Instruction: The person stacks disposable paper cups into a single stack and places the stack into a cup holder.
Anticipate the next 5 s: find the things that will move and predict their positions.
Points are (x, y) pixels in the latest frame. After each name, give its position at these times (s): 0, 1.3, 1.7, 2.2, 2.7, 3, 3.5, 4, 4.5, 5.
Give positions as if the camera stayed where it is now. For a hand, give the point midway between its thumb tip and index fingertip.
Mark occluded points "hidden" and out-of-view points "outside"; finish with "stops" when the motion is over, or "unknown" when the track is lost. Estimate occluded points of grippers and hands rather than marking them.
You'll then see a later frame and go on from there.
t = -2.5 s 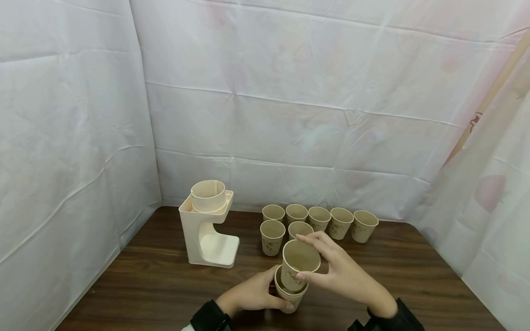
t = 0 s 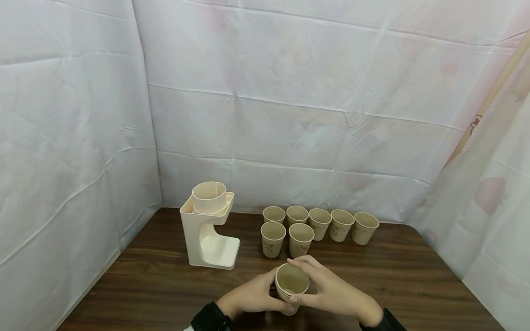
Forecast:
right hand: (288, 282) (294, 266) (300, 250) (303, 237) (299, 233) (296, 233) (294, 231) (294, 233) (296, 230) (301, 226)

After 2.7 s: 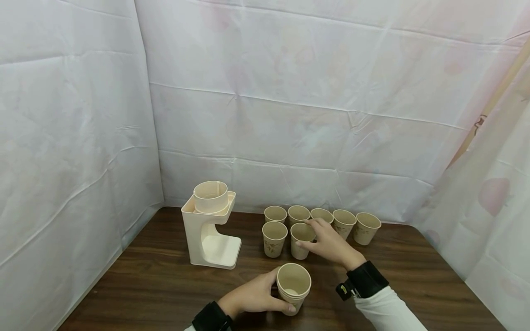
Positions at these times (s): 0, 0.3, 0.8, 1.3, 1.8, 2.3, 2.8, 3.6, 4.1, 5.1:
beige paper cup: (301, 241) (301, 241) (301, 241) (301, 241) (302, 240) (307, 237) (312, 234) (312, 246) (304, 262) (296, 277)
right hand: (300, 233) (298, 233) (295, 231) (296, 233) (298, 230) (302, 226) (307, 223) (307, 236) (298, 252) (287, 273)

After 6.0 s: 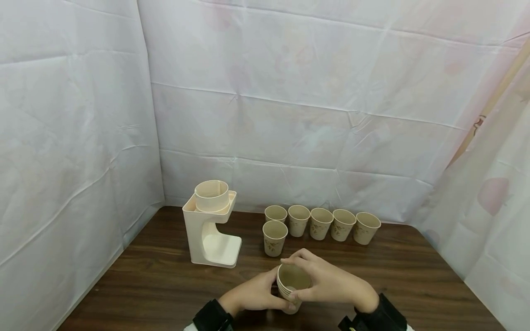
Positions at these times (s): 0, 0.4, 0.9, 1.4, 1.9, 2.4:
right hand: (283, 280) (284, 280) (283, 281) (282, 273) (281, 250) (278, 233)

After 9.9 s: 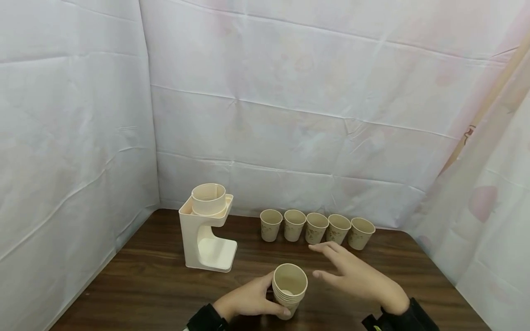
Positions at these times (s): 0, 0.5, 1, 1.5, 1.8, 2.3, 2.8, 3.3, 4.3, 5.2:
right hand: (311, 262) (338, 244) (362, 237) (365, 232) (363, 229) (361, 224) (359, 224) (359, 224) (359, 227) (350, 234)

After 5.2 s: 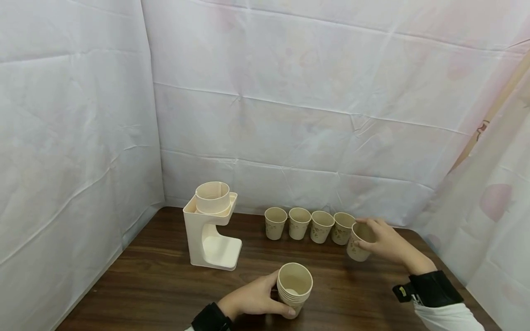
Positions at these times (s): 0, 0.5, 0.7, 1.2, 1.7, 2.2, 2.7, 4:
beige paper cup: (361, 242) (354, 246) (349, 248) (334, 255) (315, 257) (307, 264) (303, 270) (296, 280)
right hand: (356, 233) (348, 237) (343, 240) (329, 246) (312, 251) (300, 259) (295, 266) (286, 283)

